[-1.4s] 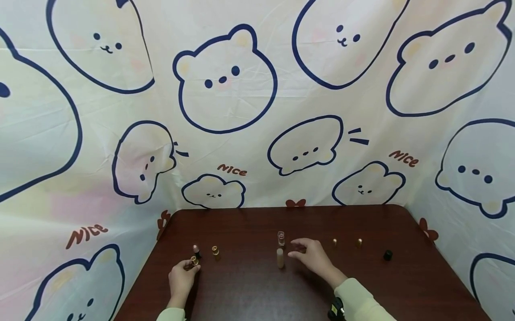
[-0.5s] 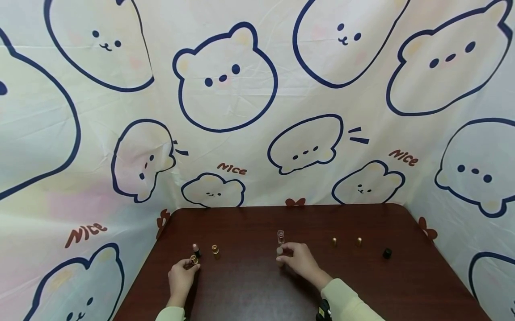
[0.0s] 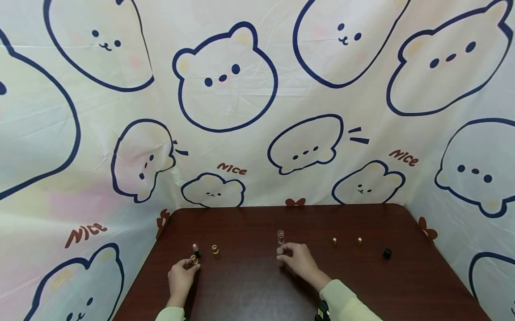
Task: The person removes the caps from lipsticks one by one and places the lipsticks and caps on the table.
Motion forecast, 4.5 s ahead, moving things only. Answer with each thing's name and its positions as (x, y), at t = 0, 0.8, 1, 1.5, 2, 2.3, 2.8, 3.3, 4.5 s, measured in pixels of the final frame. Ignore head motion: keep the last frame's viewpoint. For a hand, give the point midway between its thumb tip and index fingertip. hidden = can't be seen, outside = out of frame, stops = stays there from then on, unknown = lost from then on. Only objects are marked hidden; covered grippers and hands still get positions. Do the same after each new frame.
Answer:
beige lipstick body: (280, 263) (280, 262) (282, 259) (286, 253) (288, 246) (289, 243) (289, 237) (287, 230) (285, 220)
beige lipstick cap: (280, 252) (281, 250) (284, 248) (291, 243) (296, 237) (297, 234) (299, 229) (300, 224) (299, 218)
left hand: (190, 264) (190, 265) (190, 264) (187, 259) (186, 249) (196, 241) (214, 230) (231, 226) (262, 222)
right hand: (272, 254) (273, 251) (276, 249) (284, 244) (288, 238) (292, 234) (297, 227) (299, 222) (301, 215)

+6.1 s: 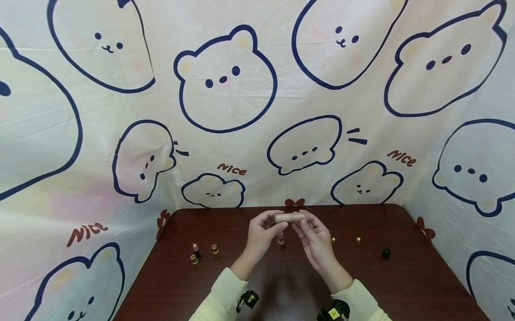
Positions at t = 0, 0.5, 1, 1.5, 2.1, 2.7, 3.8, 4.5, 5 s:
beige lipstick body: (281, 218) (281, 219) (281, 220) (281, 220) (280, 220) (280, 220) (272, 217) (267, 218) (262, 219)
beige lipstick cap: (295, 217) (295, 217) (295, 218) (295, 218) (295, 219) (295, 219) (309, 216) (310, 218) (315, 218)
left hand: (280, 218) (281, 219) (280, 219) (280, 220) (279, 220) (279, 221) (264, 218) (260, 220) (255, 221)
right hand: (295, 215) (295, 215) (296, 216) (296, 216) (294, 217) (294, 218) (304, 216) (305, 217) (312, 217)

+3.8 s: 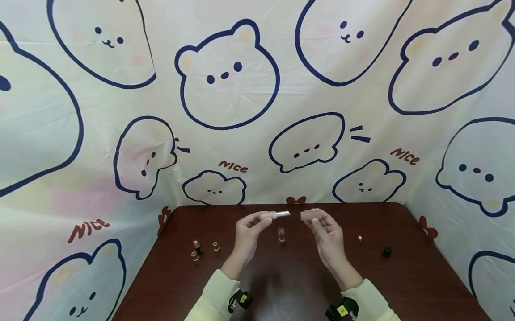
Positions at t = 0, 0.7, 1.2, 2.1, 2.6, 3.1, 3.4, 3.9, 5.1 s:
beige lipstick body: (274, 216) (269, 217) (264, 217) (260, 218) (259, 220) (258, 222) (257, 226) (254, 229) (243, 232)
beige lipstick cap: (311, 215) (312, 217) (317, 217) (328, 219) (332, 225) (337, 230) (338, 232) (339, 235) (341, 241)
left hand: (265, 216) (261, 218) (256, 219) (252, 218) (251, 219) (250, 221) (251, 225) (249, 230) (239, 235)
right hand: (305, 214) (307, 215) (314, 216) (326, 218) (330, 224) (335, 228) (336, 229) (338, 233) (338, 238)

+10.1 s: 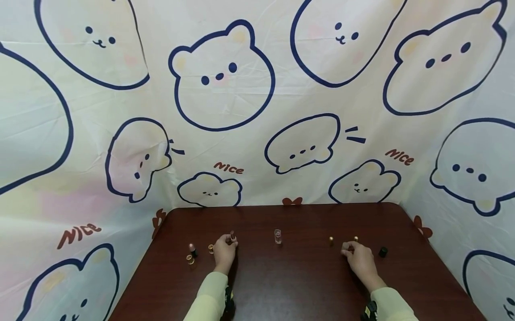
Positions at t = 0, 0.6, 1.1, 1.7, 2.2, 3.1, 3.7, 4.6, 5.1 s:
right hand: (339, 250) (340, 248) (339, 236) (320, 228) (293, 234) (274, 234) stops

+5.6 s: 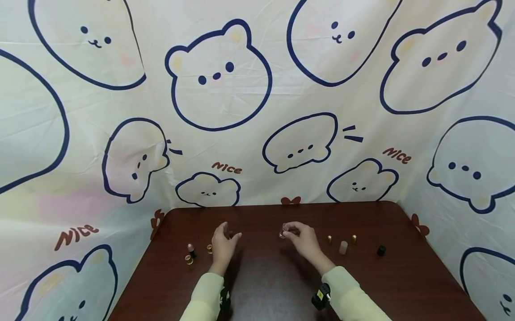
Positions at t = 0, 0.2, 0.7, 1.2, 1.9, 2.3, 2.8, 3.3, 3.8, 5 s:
silver lipstick body: (282, 235) (283, 232) (282, 228) (280, 221) (282, 216) (281, 216) (279, 217) (277, 218) (278, 218) (273, 216)
clear lipstick cap: (286, 228) (288, 226) (289, 221) (291, 215) (295, 212) (294, 214) (292, 214) (290, 215) (291, 216) (305, 213)
left hand: (228, 228) (229, 225) (239, 221) (255, 217) (269, 219) (271, 219) (272, 217) (272, 217) (273, 219) (264, 217)
right hand: (279, 231) (281, 228) (286, 221) (288, 215) (291, 212) (290, 212) (288, 213) (288, 215) (288, 216) (300, 213)

